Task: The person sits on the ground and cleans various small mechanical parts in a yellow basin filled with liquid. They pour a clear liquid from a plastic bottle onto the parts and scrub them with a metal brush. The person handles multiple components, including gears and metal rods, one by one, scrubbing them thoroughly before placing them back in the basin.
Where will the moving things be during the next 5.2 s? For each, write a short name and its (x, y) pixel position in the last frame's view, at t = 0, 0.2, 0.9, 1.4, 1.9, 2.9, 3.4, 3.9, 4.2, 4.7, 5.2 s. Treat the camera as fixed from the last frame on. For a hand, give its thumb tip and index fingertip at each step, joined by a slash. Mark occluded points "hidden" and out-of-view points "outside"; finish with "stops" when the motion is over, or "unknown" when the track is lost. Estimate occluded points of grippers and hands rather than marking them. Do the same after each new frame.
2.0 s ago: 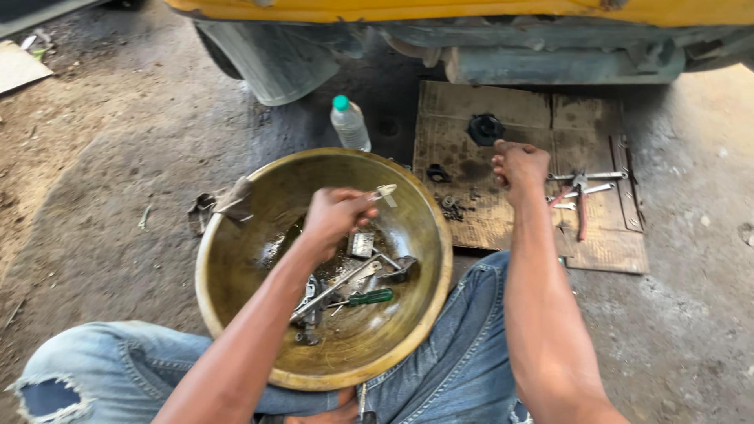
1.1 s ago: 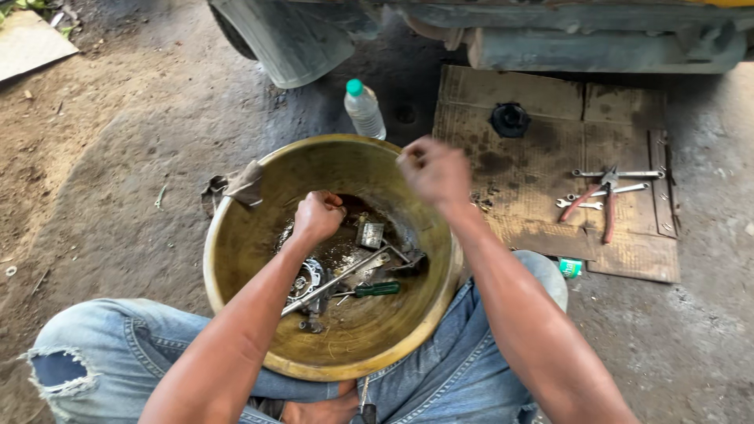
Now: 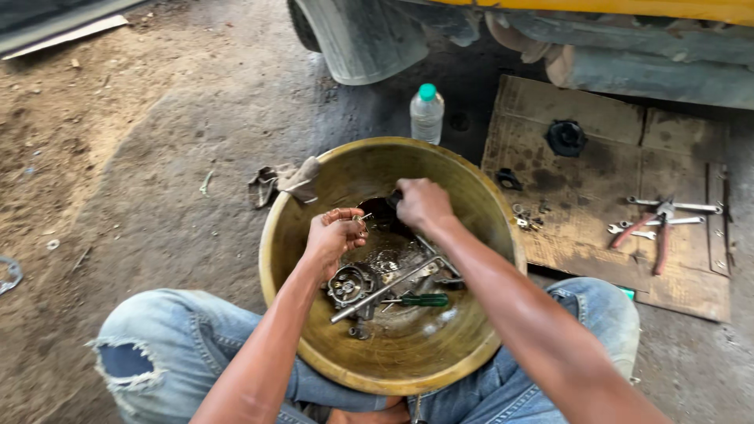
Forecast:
small flat metal brush: (397, 200) (390, 207) (391, 218) (408, 203) (374, 228) stops
small metal lever with eyelet: (360, 219) (360, 227) (371, 232) (365, 223) (363, 222) (362, 218) (363, 230) stops
left hand: (360, 224)/(361, 215) (360, 231)/(362, 222) (370, 236)/(375, 221) (357, 221)/(362, 209) (360, 226)/(366, 215) (358, 225)/(361, 215) (363, 231)/(366, 218) stops
right hand: (411, 207)/(405, 194) (402, 216)/(402, 210) (388, 218)/(388, 215) (401, 207)/(403, 203) (382, 222)/(382, 217) (378, 225)/(378, 225) (385, 220)/(384, 219) (387, 231)/(373, 220) (400, 231)/(377, 219) (401, 230)/(379, 214) (399, 227)/(378, 213)

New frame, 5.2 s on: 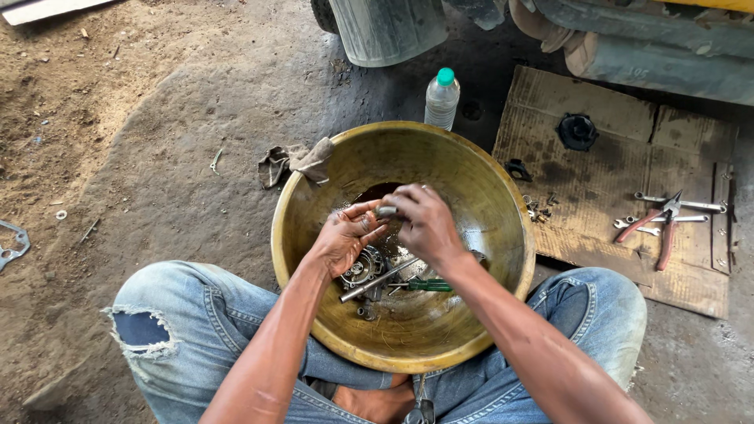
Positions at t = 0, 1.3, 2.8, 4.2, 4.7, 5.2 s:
small flat metal brush: (386, 212) (392, 205) (410, 207) (396, 210) (402, 212) (403, 210)
small metal lever with eyelet: (370, 219) hidden (390, 214) (381, 215) (386, 216) (367, 217)
left hand: (375, 221)/(382, 204) (377, 222)/(380, 202) (382, 219)/(384, 210) (381, 221)/(379, 212) (377, 227)/(380, 220) (361, 219)/(361, 212)
right hand: (407, 215)/(387, 199) (388, 211)/(394, 208) (404, 200)/(421, 200) (395, 216)/(404, 222) (400, 212)/(402, 226) (412, 197)/(416, 184)

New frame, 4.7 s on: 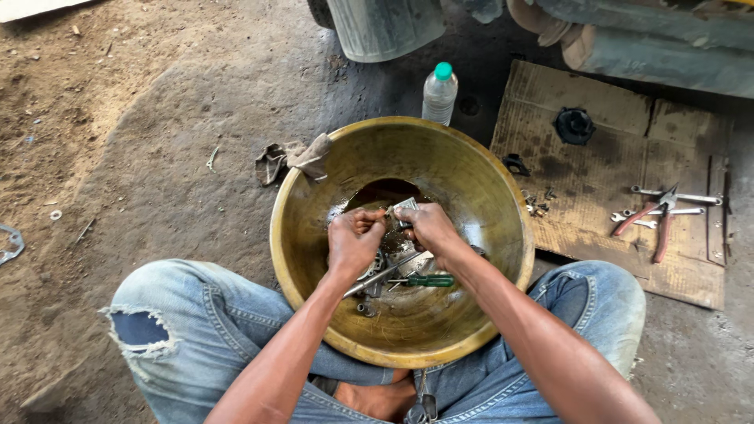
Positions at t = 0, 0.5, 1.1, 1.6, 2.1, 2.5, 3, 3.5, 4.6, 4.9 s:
small flat metal brush: (403, 210) (403, 208) (404, 205) (387, 209) (379, 225) (379, 221) (375, 226) (379, 216) (439, 194) (397, 200)
small metal lever with eyelet: (386, 213) (367, 214) (356, 222) (365, 219) (365, 224) (365, 229) (365, 234) (366, 234) (378, 211) (381, 205)
left hand: (378, 225)/(380, 218) (361, 217)/(362, 210) (360, 200)/(355, 214) (359, 200)/(389, 210) (371, 214)/(395, 207) (364, 211)/(395, 206) (333, 191)/(392, 196) (341, 191)/(377, 198) (387, 219)/(381, 218) (382, 213)/(385, 207)
right hand: (401, 209)/(402, 223) (412, 195)/(416, 181) (397, 210)/(402, 206) (383, 216)/(391, 208) (381, 226)/(388, 224) (378, 226)/(386, 218) (375, 238)/(381, 233) (378, 224)/(387, 217) (434, 200)/(450, 192) (399, 206)/(406, 202)

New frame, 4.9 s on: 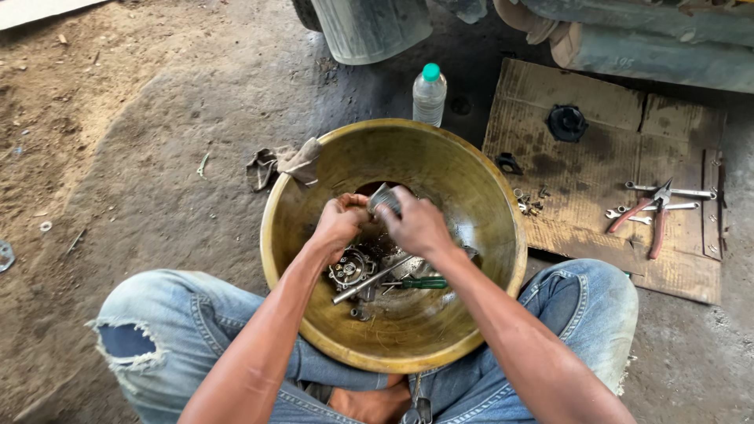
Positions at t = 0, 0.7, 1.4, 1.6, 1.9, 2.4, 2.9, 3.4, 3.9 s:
small flat metal brush: (383, 201) (389, 205) (374, 220) (385, 206) (383, 205) (385, 204) (391, 204) (392, 204) (371, 215)
small metal lever with eyelet: (368, 207) (365, 211) (363, 217) (371, 216) (373, 218) (373, 221) (375, 222) (368, 216) (352, 218)
left hand: (369, 215)/(372, 209) (364, 216)/(364, 211) (364, 223)/(372, 213) (366, 223)/(372, 212) (369, 222)/(374, 214) (366, 228)/(378, 217) (368, 225)/(373, 224) (361, 213)/(366, 214) (360, 223)/(358, 219)
right hand: (384, 208)/(392, 203) (388, 211)/(399, 200) (375, 224)/(375, 207) (388, 211)/(390, 202) (387, 211)/(391, 198) (389, 211)/(391, 199) (409, 208)/(392, 198) (412, 208)/(391, 195) (402, 220)/(377, 201)

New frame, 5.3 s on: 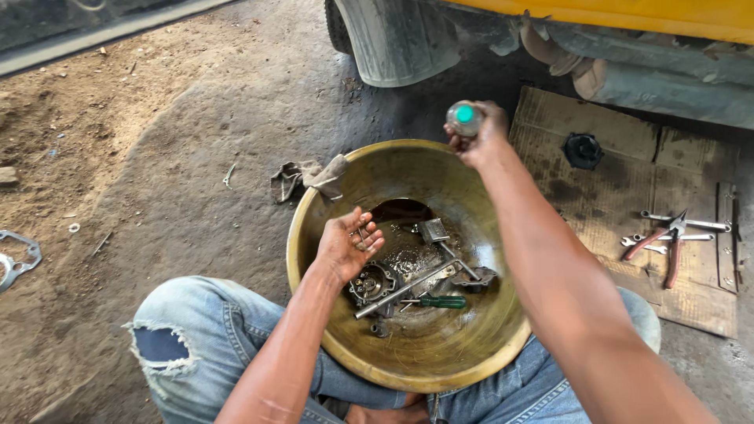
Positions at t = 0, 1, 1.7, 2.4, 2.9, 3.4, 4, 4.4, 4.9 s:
clear plastic bottle with green cap: (464, 120) (465, 198) (484, 195) (480, 200) (482, 199) (484, 199) (487, 196) (492, 189) (496, 188)
small metal lever with eyelet: (362, 234) (377, 247) (375, 252) (373, 250) (365, 244) (345, 238) (343, 236) (357, 240) (365, 246)
left hand: (360, 213)/(368, 217) (360, 209)/(394, 226) (377, 236)/(392, 223) (375, 230)/(389, 221) (370, 226)/(379, 216) (350, 208)/(344, 232) (344, 203)/(339, 234) (364, 220)/(351, 238) (370, 228)/(376, 228)
right hand: (477, 102)/(454, 114) (430, 222)/(450, 188) (447, 220)/(465, 182) (449, 220)/(466, 179) (452, 223)/(467, 180) (453, 225)/(467, 179) (457, 219)/(468, 177) (458, 213)/(474, 173) (459, 212)/(475, 173)

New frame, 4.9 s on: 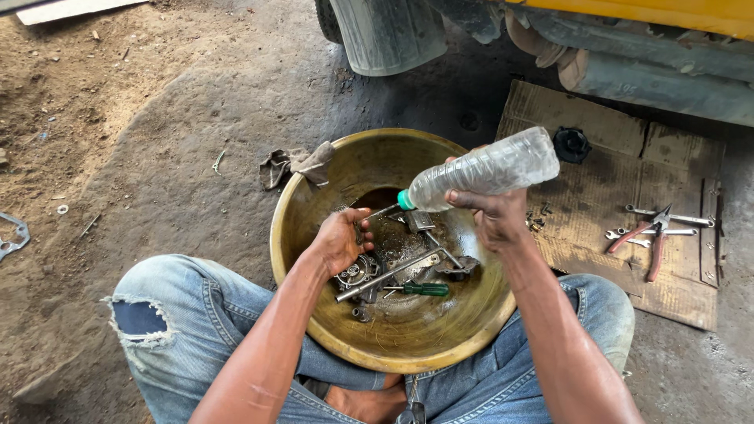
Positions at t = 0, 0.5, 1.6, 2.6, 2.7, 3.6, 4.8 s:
clear plastic bottle with green cap: (482, 171) (483, 171) (479, 169) (476, 159) (474, 148) (455, 109) (442, 118)
small metal lever with eyelet: (358, 232) (365, 224) (347, 214) (379, 211) (370, 211) (347, 212) (465, 187)
left hand: (364, 214)/(370, 215) (373, 232)/(378, 216) (359, 239)/(374, 218) (374, 218)/(377, 201) (365, 220)/(367, 196) (333, 213)/(339, 194) (458, 192)/(468, 178)
right hand: (448, 197)/(465, 159) (451, 197)/(472, 157) (447, 198)/(470, 157) (466, 161)/(466, 147) (478, 137)/(464, 140) (473, 72)/(444, 102) (559, 158)/(557, 160)

